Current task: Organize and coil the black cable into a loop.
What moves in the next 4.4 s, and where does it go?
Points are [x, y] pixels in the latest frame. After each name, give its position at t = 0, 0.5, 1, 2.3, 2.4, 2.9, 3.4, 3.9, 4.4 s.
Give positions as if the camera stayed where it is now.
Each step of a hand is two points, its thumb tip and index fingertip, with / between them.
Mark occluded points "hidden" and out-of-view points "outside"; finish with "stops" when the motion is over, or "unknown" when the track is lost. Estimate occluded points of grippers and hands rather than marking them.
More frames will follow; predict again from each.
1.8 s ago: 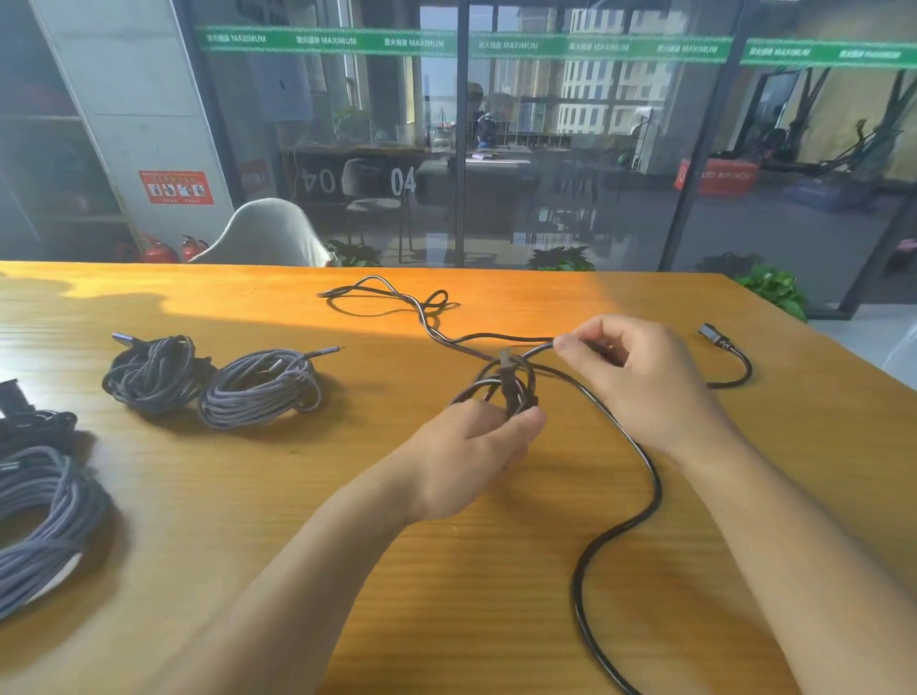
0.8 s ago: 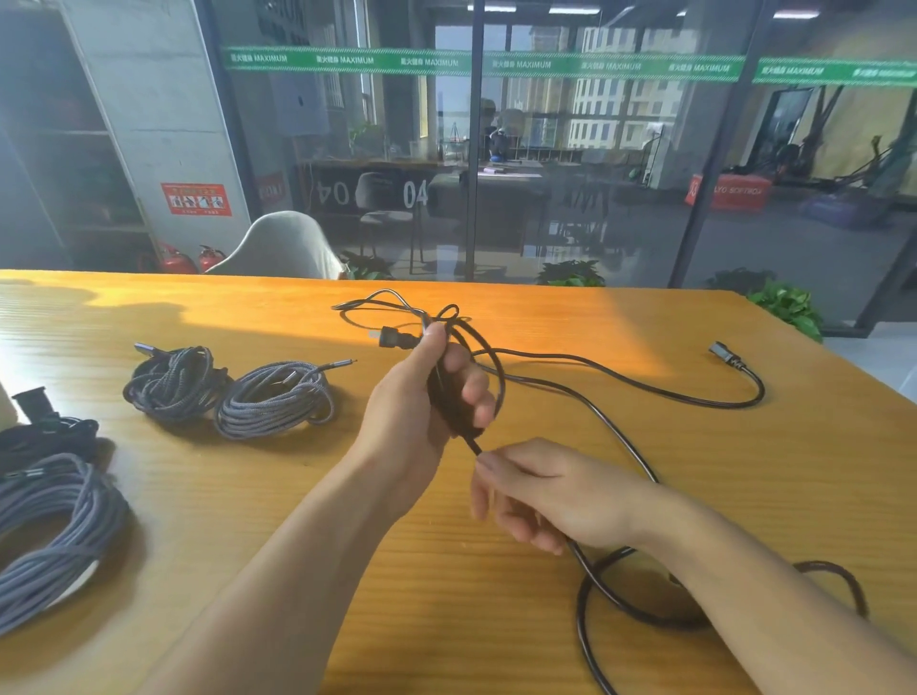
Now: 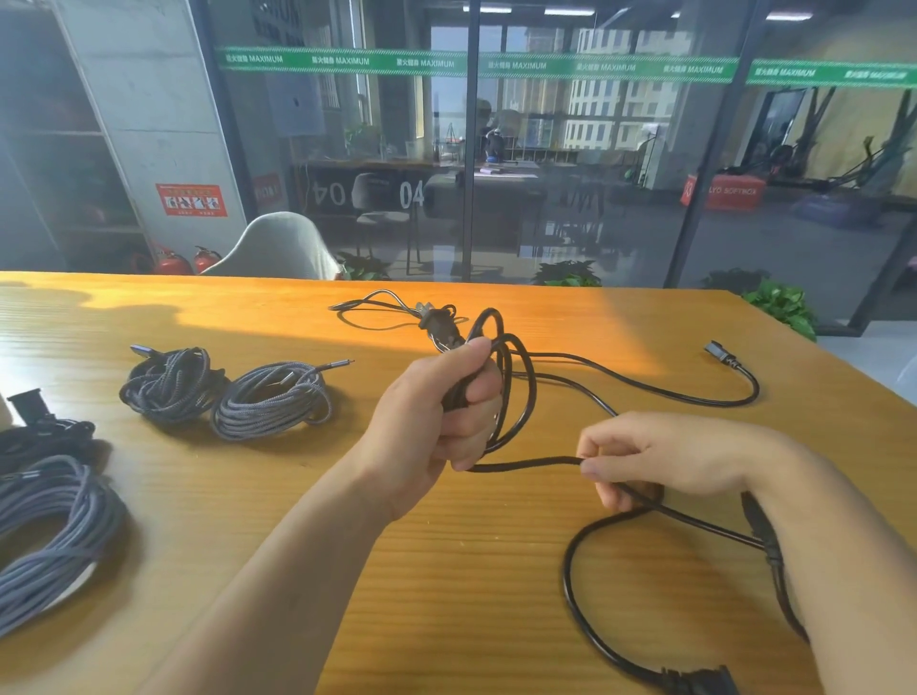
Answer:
black power cable: [499, 394] [470, 382] [542, 408] [439, 375] [418, 370] [447, 373] [499, 392] [519, 407] [527, 407]
left hand: [484, 344]/[469, 400] [442, 324]/[429, 379] [552, 406]/[514, 455] [450, 349]/[439, 394] [426, 340]/[423, 385] [437, 332]/[450, 384] [483, 344]/[463, 392] [515, 386]/[468, 425] [486, 360]/[502, 441]
right hand: [576, 461]/[597, 485] [579, 539]/[573, 525] [571, 362]/[614, 402] [520, 406]/[517, 412] [515, 416]/[506, 415] [506, 431]/[557, 427] [514, 437]/[499, 438] [532, 355]/[508, 376] [581, 338]/[535, 361]

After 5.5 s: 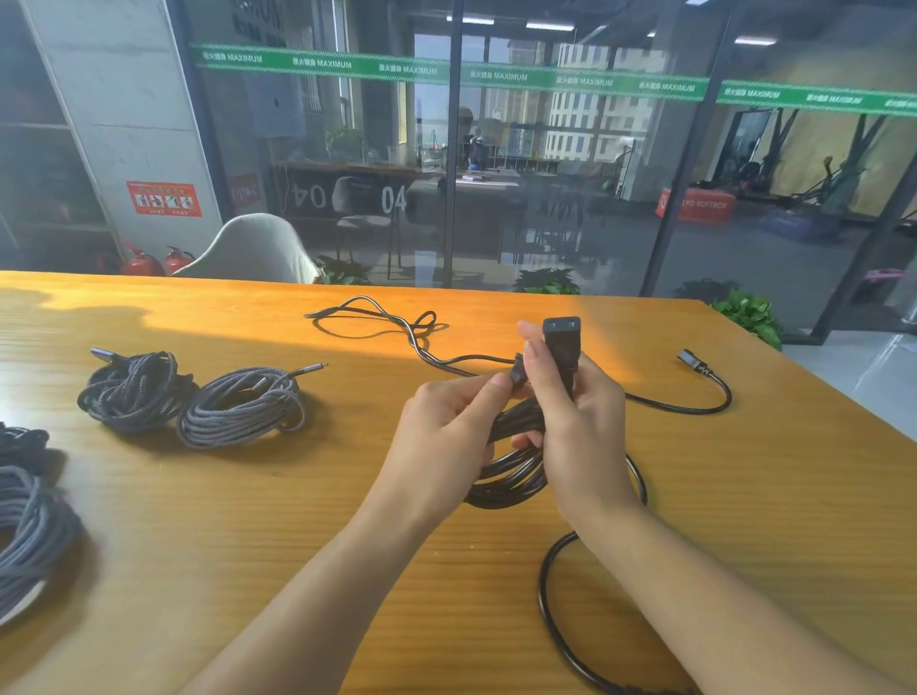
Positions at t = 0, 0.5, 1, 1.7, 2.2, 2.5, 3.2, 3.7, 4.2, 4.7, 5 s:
black power cable: [513, 437] [516, 445] [476, 416] [467, 417] [456, 407] [495, 410] [481, 406] [484, 415] [476, 411] [499, 419] [499, 410]
left hand: [497, 372]/[517, 430] [518, 382]/[536, 356] [446, 343]/[484, 340] [437, 344]/[471, 350] [424, 343]/[452, 344] [468, 354]/[488, 355] [450, 348]/[473, 344] [452, 355]/[478, 349] [452, 346]/[469, 338] [461, 360]/[471, 413] [457, 354]/[464, 411]
right hand: [528, 341]/[510, 341] [555, 337]/[519, 368] [511, 388]/[517, 390] [501, 452]/[454, 407] [541, 358]/[513, 355] [604, 347]/[571, 351] [544, 363]/[540, 373] [467, 419]/[467, 403] [480, 445]/[473, 412] [478, 405]/[494, 373] [500, 378]/[515, 348]

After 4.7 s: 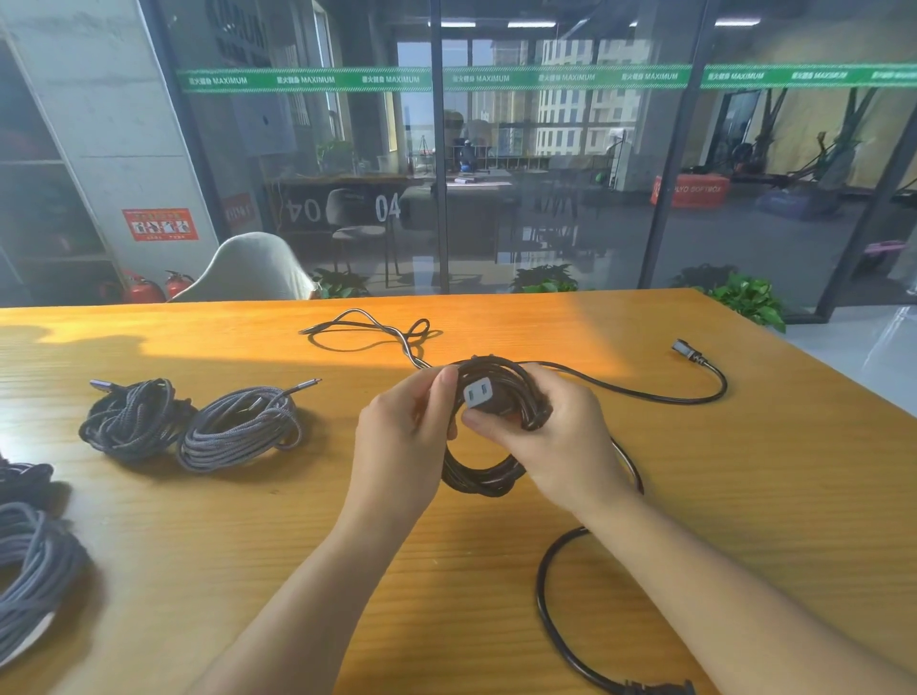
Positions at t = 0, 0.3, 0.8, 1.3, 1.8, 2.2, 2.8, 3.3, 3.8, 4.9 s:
black power cable: [487, 424] [486, 416] [489, 419] [490, 424] [484, 438] [484, 441] [484, 460] [492, 451] [463, 447] [461, 481]
left hand: [446, 368]/[460, 420] [440, 363]/[452, 419] [428, 365]/[494, 399] [477, 417]/[482, 404] [470, 446]/[467, 403] [483, 447]/[477, 399] [485, 451]/[482, 420] [481, 426]/[478, 404] [463, 421]/[434, 406] [454, 459]/[453, 458]
right hand: [465, 411]/[480, 379] [485, 384]/[499, 352] [505, 377]/[504, 383] [496, 384]/[490, 380] [487, 392]/[468, 390] [498, 380]/[469, 383] [490, 395]/[468, 409] [502, 384]/[482, 405] [466, 423]/[466, 378] [464, 462]/[465, 430]

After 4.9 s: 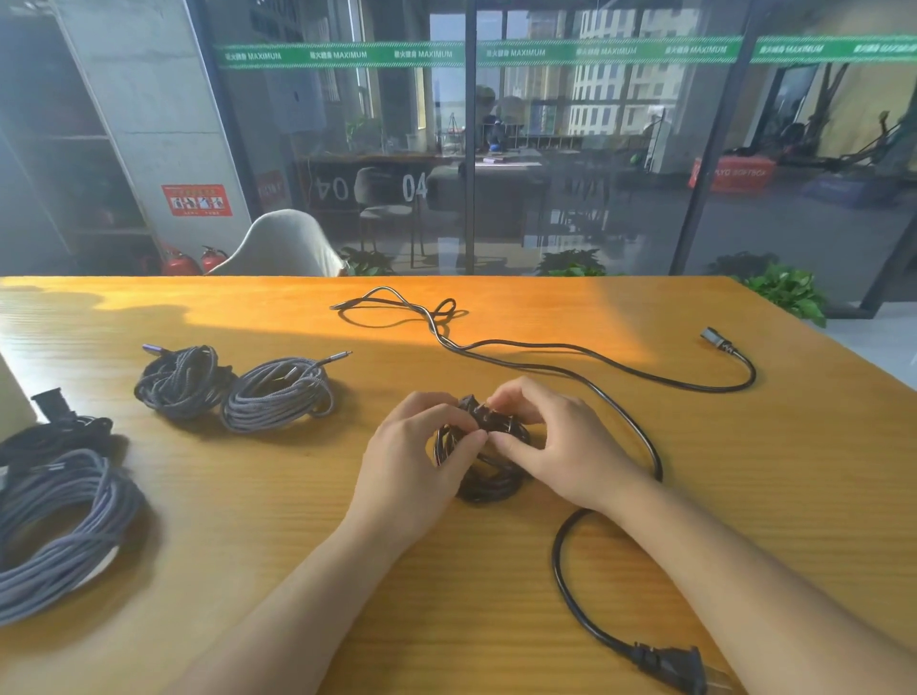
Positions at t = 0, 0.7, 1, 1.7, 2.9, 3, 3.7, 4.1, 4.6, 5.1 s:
black power cable: [484, 453] [485, 458] [477, 425] [479, 446] [469, 455] [468, 455] [486, 446] [490, 449] [480, 454] [483, 456]
left hand: [479, 431]/[477, 431] [461, 439]/[466, 402] [469, 389]/[454, 369] [446, 419]/[472, 390] [448, 409]/[470, 398] [453, 411]/[473, 399] [495, 422]/[492, 386] [494, 428]/[503, 386] [475, 410]/[494, 384] [473, 405]/[494, 389]
right hand: [488, 435]/[490, 405] [487, 414]/[486, 405] [494, 386]/[495, 372] [536, 350]/[509, 375] [473, 437]/[467, 395] [475, 440]/[468, 396] [487, 385]/[475, 402] [503, 373]/[497, 420] [494, 377]/[483, 407] [500, 373]/[497, 419]

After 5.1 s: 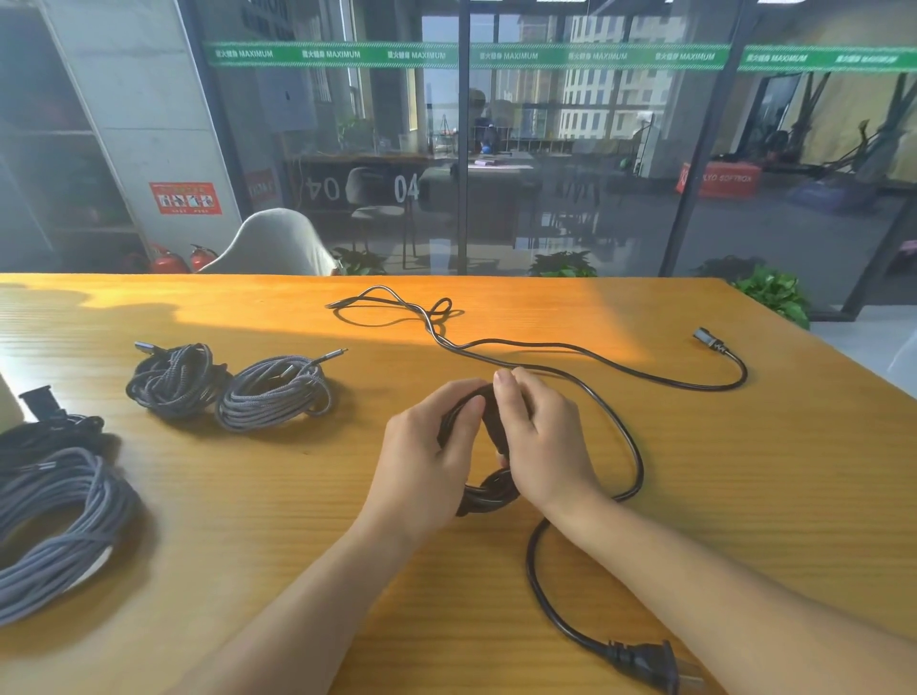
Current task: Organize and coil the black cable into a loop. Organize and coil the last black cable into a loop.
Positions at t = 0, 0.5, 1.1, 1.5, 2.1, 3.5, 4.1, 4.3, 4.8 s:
black power cable: [484, 453] [475, 462] [474, 468] [402, 474] [252, 478] [244, 488] stops
black power cable: [502, 344] [502, 344] [502, 344] [502, 344] [502, 344] [523, 342] stops
left hand: [473, 402]/[494, 387] [443, 416]/[458, 389] [464, 450]/[458, 405] [390, 470]/[358, 428] [243, 489]/[207, 441] [515, 425]/[535, 389] [466, 349]/[532, 385] [469, 345]/[540, 377] [444, 320]/[525, 369]
right hand: [501, 370]/[497, 416] [480, 400]/[472, 377] [475, 449]/[467, 412] [414, 482]/[431, 422] [263, 477]/[286, 417] [536, 395]/[528, 404] [506, 446]/[506, 469] [501, 453]/[503, 478] [523, 417]/[567, 455]

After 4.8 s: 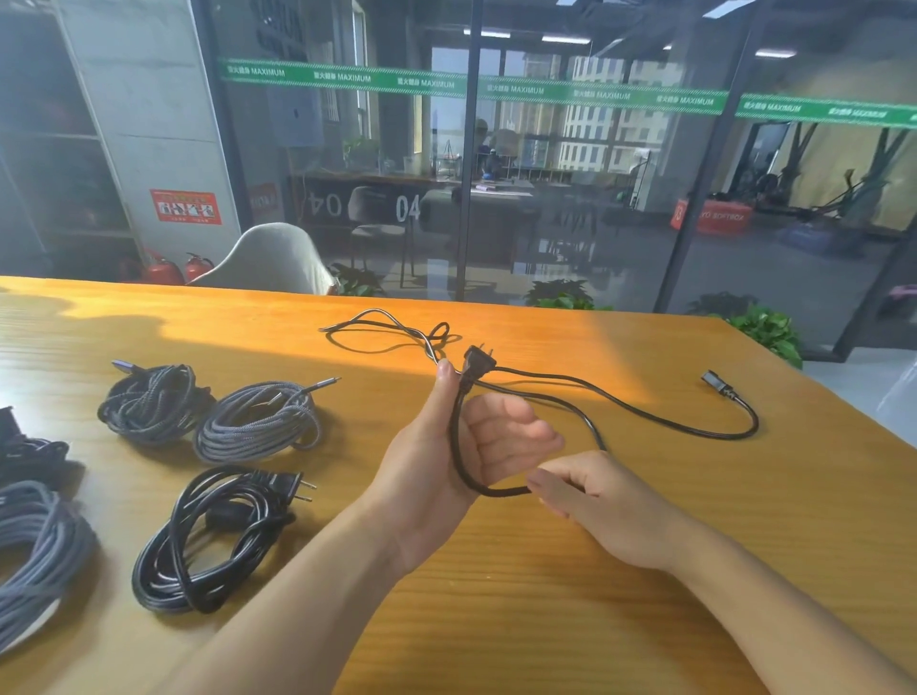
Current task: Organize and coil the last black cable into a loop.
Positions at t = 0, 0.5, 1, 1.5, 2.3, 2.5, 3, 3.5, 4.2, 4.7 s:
black power cable: [523, 380] [514, 379] [549, 400] [541, 399] [532, 406] [534, 426] [596, 443] [611, 407] [653, 468] [607, 646]
left hand: [449, 359]/[536, 419] [445, 354]/[500, 392] [490, 388]/[560, 444] [502, 408]/[563, 429] [445, 359]/[496, 396] [480, 371]/[459, 432] [481, 386]/[424, 439] [533, 428]/[509, 487] [507, 386]/[527, 476] [447, 362]/[472, 419]
right hand: [529, 468]/[575, 511] [526, 483]/[563, 534] [586, 414]/[637, 438] [541, 432]/[520, 407] [495, 475]/[498, 522] [466, 524]/[491, 577] [603, 434]/[617, 446] [598, 379]/[605, 410] [520, 439]/[523, 456] [491, 503]/[462, 494]

